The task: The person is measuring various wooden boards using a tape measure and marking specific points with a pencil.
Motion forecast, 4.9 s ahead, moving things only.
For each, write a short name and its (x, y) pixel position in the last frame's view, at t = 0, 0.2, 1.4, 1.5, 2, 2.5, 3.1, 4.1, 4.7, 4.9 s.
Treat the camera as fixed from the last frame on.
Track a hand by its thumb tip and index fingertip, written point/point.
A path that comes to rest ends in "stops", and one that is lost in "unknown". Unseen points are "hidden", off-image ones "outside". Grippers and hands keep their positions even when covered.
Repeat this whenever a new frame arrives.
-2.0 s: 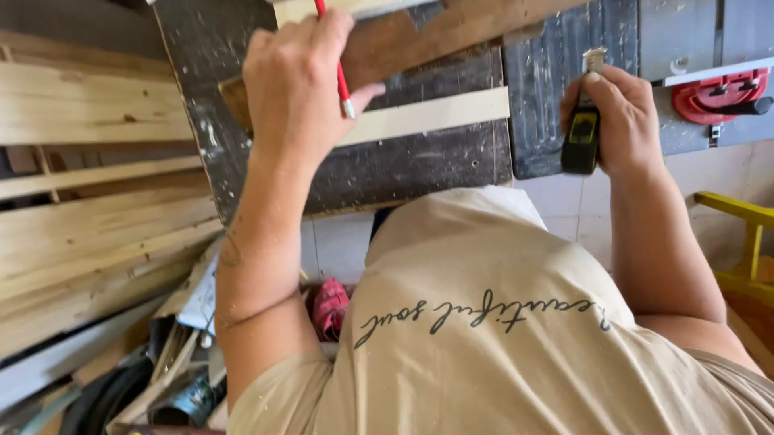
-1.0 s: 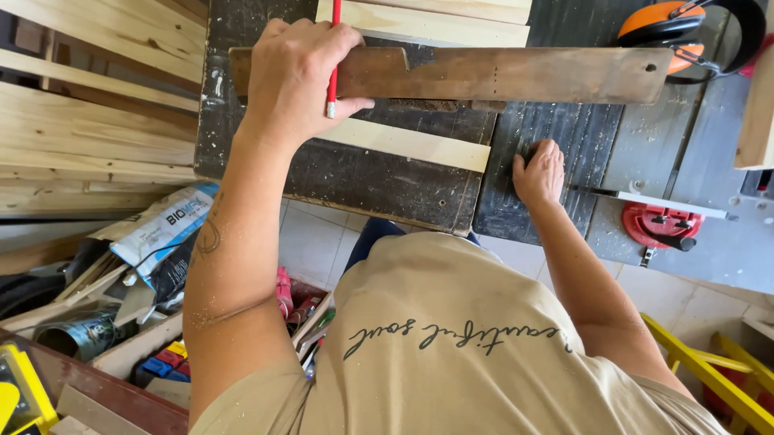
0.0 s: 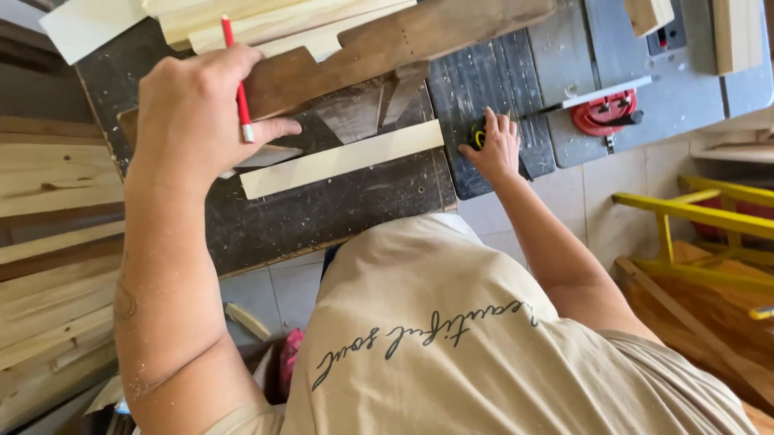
black and yellow tape measure: (480, 137) (482, 135) (387, 97) (387, 103) (365, 101) (369, 103) (449, 66) (507, 50) (491, 68) (488, 71)
red pencil: (237, 79) (231, 76) (302, 86) (298, 85) (67, 152) (88, 148) (86, 158) (86, 165) (80, 166) (78, 171)
brown notched wooden frame: (351, 66) (347, 67) (300, 112) stops
left hand: (302, 137)/(258, 58) (304, 136)/(257, 52) (361, 114)/(337, 82) (365, 122)/(332, 97) (124, 136)/(115, 142) (135, 132)/(124, 144) (139, 140)/(127, 151) (147, 144)/(134, 151) (145, 149)/(126, 148) (143, 153)/(124, 153)
right hand: (460, 146)/(488, 108) (466, 144)/(486, 111) (367, 143)/(362, 68) (367, 150)/(365, 74) (342, 141)/(329, 76) (350, 140)/(333, 72) (427, 84)/(421, 43) (484, 43)/(499, 51) (470, 54)/(482, 65) (473, 58)/(484, 67)

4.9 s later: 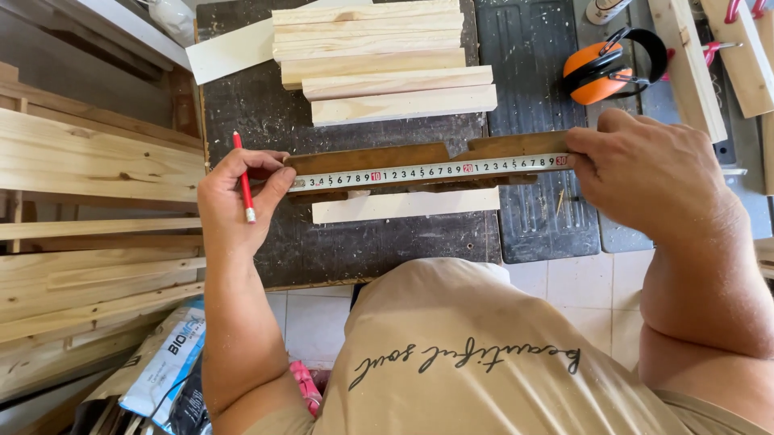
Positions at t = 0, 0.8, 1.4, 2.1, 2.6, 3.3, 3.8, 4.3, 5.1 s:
black and yellow tape measure: (588, 161) (586, 161) (585, 162) (585, 164) (596, 160) (606, 241) (530, 255) (491, 223) (491, 227)
red pencil: (243, 176) (243, 179) (244, 178) (241, 179) (247, 182) (251, 189) (266, 205) (283, 207) (279, 210)
brown notched wooden frame: (445, 162) (445, 162) (445, 162) (445, 162) (445, 162) (445, 162) (434, 173) (433, 173) (419, 172)
left hand: (291, 172)/(279, 169) (292, 174)/(277, 174) (293, 174)/(277, 178) (290, 177)/(276, 175) (293, 175)/(287, 179) (325, 220)/(281, 168) (322, 216)/(278, 167) (336, 211)/(290, 182) (325, 222)/(284, 170)
right hand: (579, 148)/(582, 156) (575, 149)/(570, 151) (573, 149)/(574, 151) (574, 151)/(570, 154) (584, 148)/(587, 162) (568, 195)/(567, 196) (493, 235)/(509, 242) (465, 210)/(472, 217) (464, 210)/(470, 213)

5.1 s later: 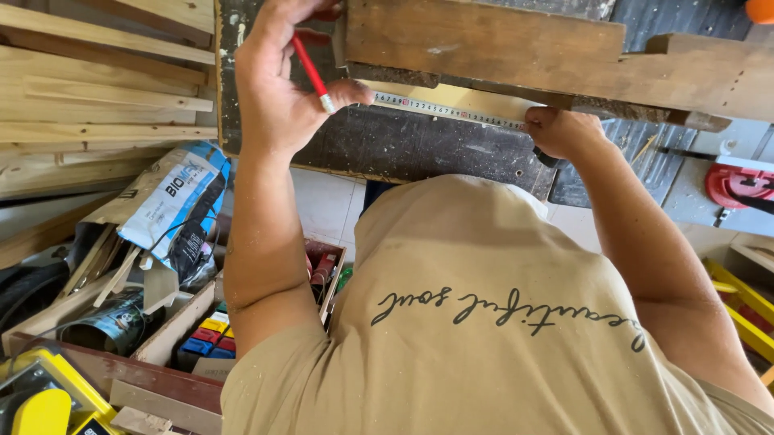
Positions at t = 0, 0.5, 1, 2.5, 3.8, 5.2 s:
red pencil: (308, 65) (301, 81) (193, 205) (298, 119) (344, 87) (429, 85)
brown notched wooden frame: (550, 58) (567, 96) (240, 67) (254, 54) (245, 41) (245, 41)
left hand: (373, 102)/outside (392, 141)/(320, 30) (231, 167)/(47, 147) (296, 119)/(303, 107) (359, 89)/(360, 80) (445, 92)/(449, 93)

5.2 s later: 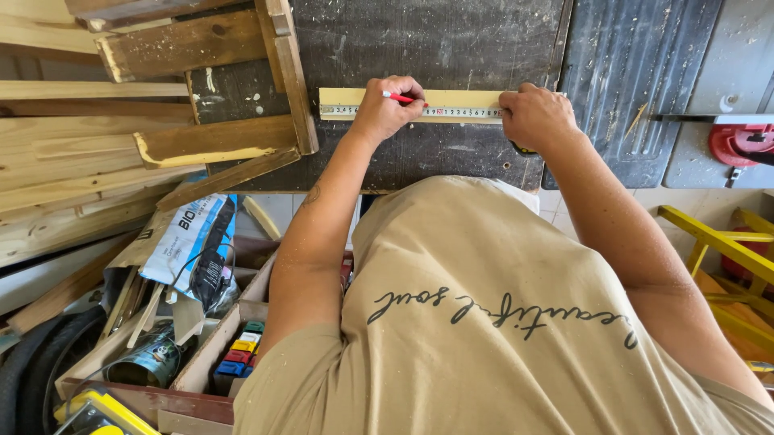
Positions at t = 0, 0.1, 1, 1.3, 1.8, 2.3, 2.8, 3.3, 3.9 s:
black and yellow tape measure: (524, 144) (524, 144) (523, 145) (523, 144) (523, 145) (525, 154) (500, 193) (477, 204) (440, 190)
red pencil: (404, 99) (404, 99) (405, 99) (404, 98) (401, 96) (365, 112) (390, 147) (377, 146) (407, 86)
left hand: (421, 103)/(425, 104) (422, 103)/(425, 104) (424, 101)/(425, 103) (424, 100)/(425, 102) (423, 98)/(424, 101) (384, 122)/(379, 112) (405, 152)/(401, 155) (401, 158)/(393, 150) (418, 87)/(422, 90)
right hand: (503, 108)/(502, 112) (503, 108)/(503, 113) (505, 109)/(503, 112) (505, 109)/(502, 111) (503, 108)/(501, 110) (510, 124)/(496, 128) (469, 171)/(479, 174) (454, 176)/(464, 180) (431, 151)/(429, 167)

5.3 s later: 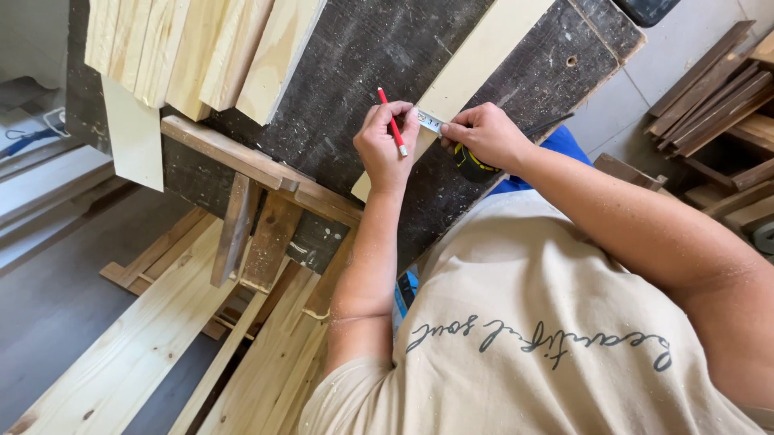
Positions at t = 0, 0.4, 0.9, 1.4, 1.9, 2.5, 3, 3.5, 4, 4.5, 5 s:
left hand: (413, 109)/(410, 109) (417, 115)/(414, 105) (424, 117)/(414, 108) stops

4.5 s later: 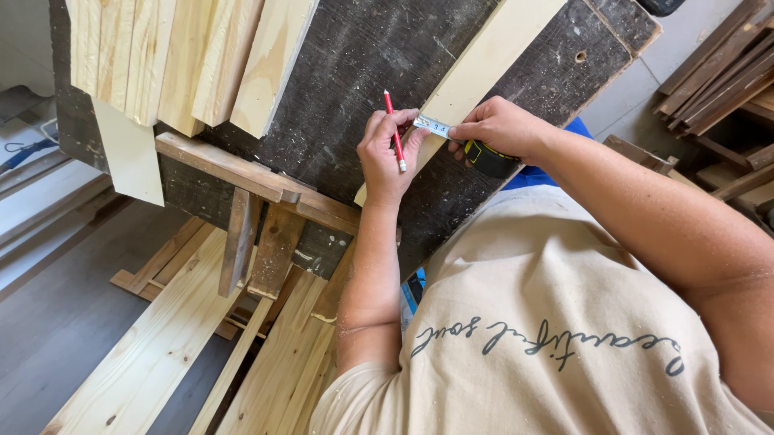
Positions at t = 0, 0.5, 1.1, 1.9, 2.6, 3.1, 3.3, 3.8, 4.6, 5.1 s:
black and yellow tape measure: (489, 158) (488, 157) (488, 158) (488, 158) (487, 158) (488, 157) (486, 158) (488, 157) (488, 183) (512, 214)
red pencil: (394, 130) (395, 131) (384, 136) (404, 132) (402, 133) (411, 135) (396, 134) (410, 134) (339, 153) (408, 205)
left hand: (431, 127)/(416, 112) (431, 128)/(416, 113) (397, 127)/(404, 108) (424, 118)/(419, 124) (421, 117)/(420, 125) (431, 121)/(427, 128) (417, 120)/(412, 126) (432, 122)/(430, 127) (351, 137)/(354, 131) (437, 206)/(430, 201)
right hand: (452, 133)/(452, 145) (452, 132)/(453, 144) (452, 136)/(452, 147) (451, 133)/(453, 145) (451, 135)/(452, 146) (451, 134)/(451, 147) (451, 132)/(451, 145) (451, 132)/(451, 145) (448, 157)/(450, 171) (467, 194)/(473, 206)

